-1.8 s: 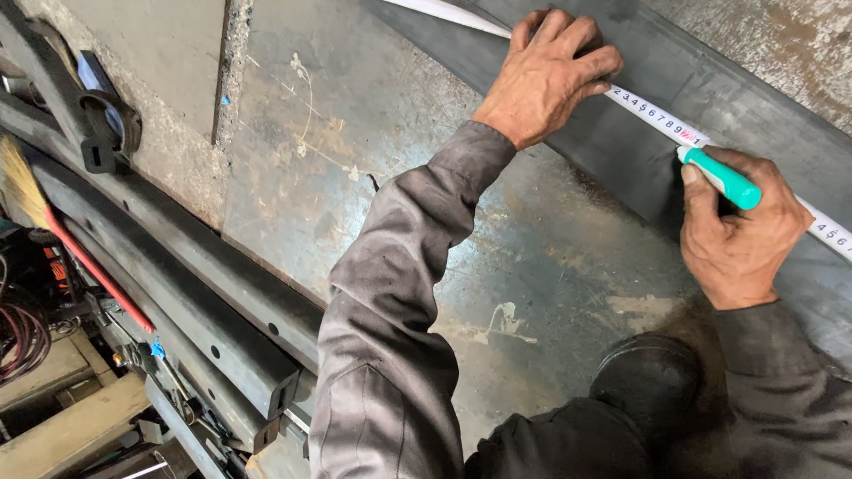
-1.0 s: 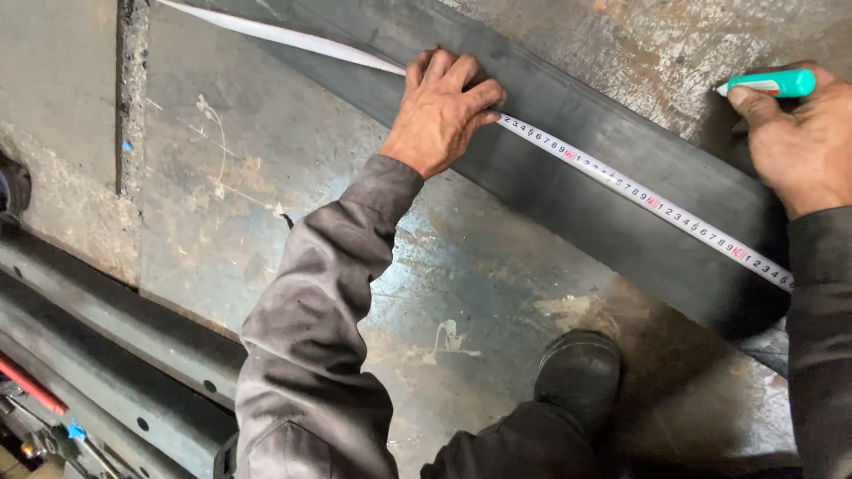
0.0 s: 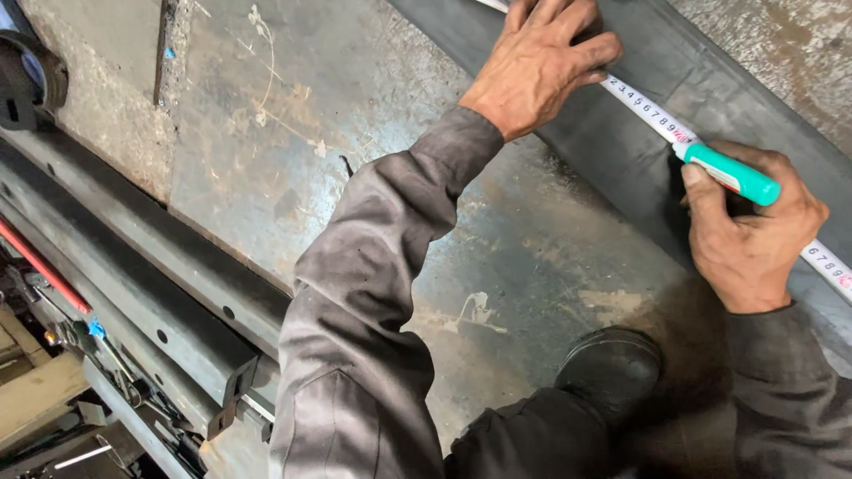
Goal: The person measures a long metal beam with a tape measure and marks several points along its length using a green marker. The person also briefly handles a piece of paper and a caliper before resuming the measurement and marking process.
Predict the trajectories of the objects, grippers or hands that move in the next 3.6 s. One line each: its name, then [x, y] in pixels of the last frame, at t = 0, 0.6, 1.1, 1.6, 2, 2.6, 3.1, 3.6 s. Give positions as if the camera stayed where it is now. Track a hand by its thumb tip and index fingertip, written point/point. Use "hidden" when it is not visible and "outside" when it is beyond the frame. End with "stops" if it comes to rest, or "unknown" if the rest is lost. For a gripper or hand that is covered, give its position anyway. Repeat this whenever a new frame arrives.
green marker with white tip: [728, 172] [714, 179] [712, 180] [712, 183] [713, 186] [725, 185] stops
left hand: [601, 78]/[607, 56] [600, 83]/[607, 60] [599, 85]/[606, 62] [602, 88]/[609, 63] [602, 89]/[610, 65] [610, 88]/[619, 67] stops
right hand: [691, 162]/[709, 162] [683, 172]/[701, 175] [681, 176]/[694, 172] [683, 176]/[698, 175] [685, 177]/[700, 175] [694, 173]/[709, 178] stops

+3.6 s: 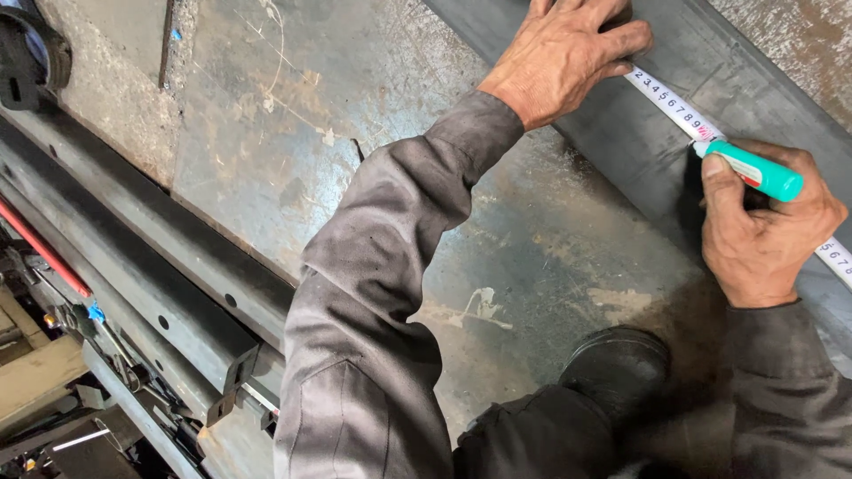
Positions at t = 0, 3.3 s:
green marker with white tip: [750, 169] outside
white tape measure: [668, 102] [742, 129]
left hand: [627, 65]/[638, 43] [684, 103]/[699, 64]
right hand: [714, 163]/[728, 164] outside

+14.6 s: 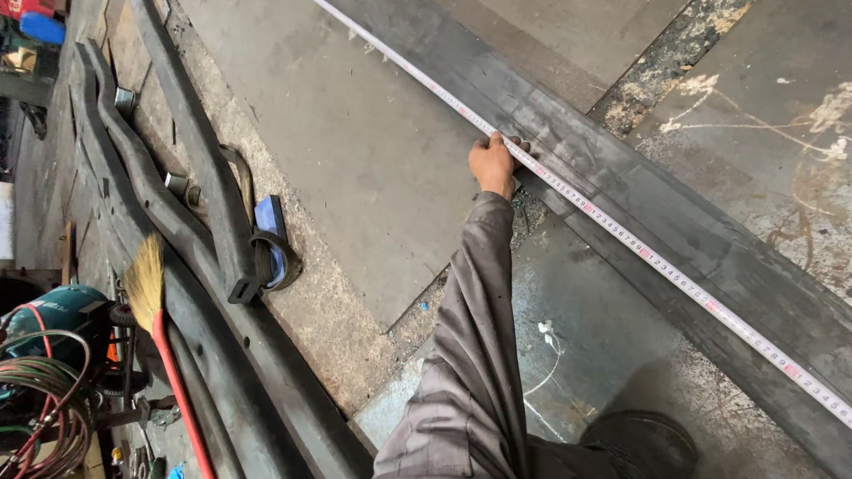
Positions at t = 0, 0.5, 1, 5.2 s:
white tape measure: [572, 197] [595, 199] [633, 280] [594, 167]
left hand: [496, 132]/[499, 133] [508, 129]/[500, 128] [391, 175]/[367, 171] [538, 132]/[489, 85]

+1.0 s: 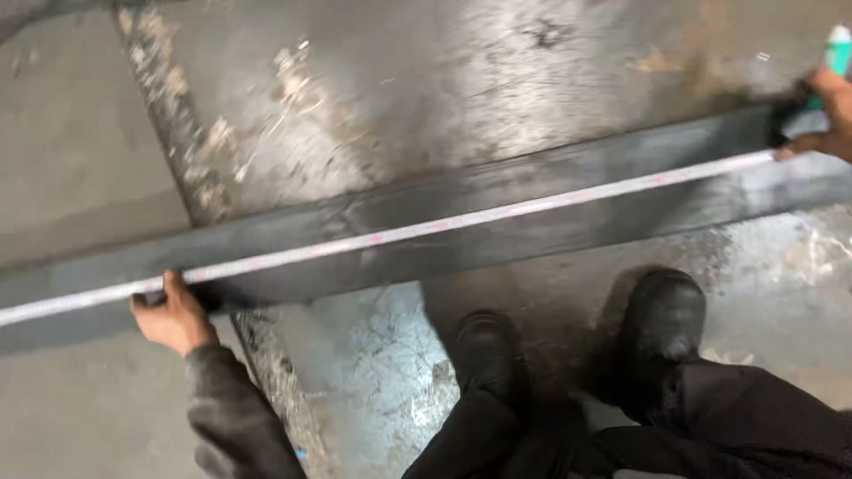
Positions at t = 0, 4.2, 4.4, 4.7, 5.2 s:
green marker with white tip: [835, 60] hidden hidden hidden outside
white tape measure: [439, 226] [338, 158] [342, 158] [366, 171] [452, 229]
left hand: [171, 274]/[143, 286] [264, 157]/[190, 137] [267, 157]/[193, 136] [234, 168]/[173, 147] [198, 260]/[135, 259]

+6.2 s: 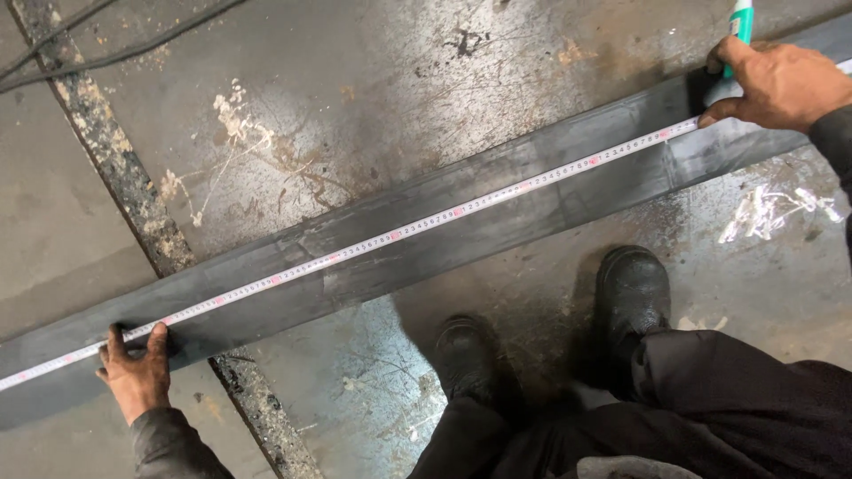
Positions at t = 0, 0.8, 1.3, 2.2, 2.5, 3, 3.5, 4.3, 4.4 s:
green marker with white tip: [739, 32] [699, 44] [709, 52] hidden hidden hidden hidden [172, 306] [200, 301]
white tape measure: [397, 234] [388, 241] [399, 248] [362, 192] [313, 148] [303, 168] [254, 176] [227, 205] [281, 194]
left hand: [167, 326]/[112, 327] [164, 347]/[127, 357] [183, 352]/[143, 360] [173, 246]/[120, 253] [197, 162]/[100, 171] [225, 169]/[124, 202] [209, 177]/[111, 190] [119, 246]/[16, 275] [116, 250]/[19, 278]
right hand: [704, 123]/[727, 63] [679, 116]/[690, 72] [698, 114]/[703, 78] unknown

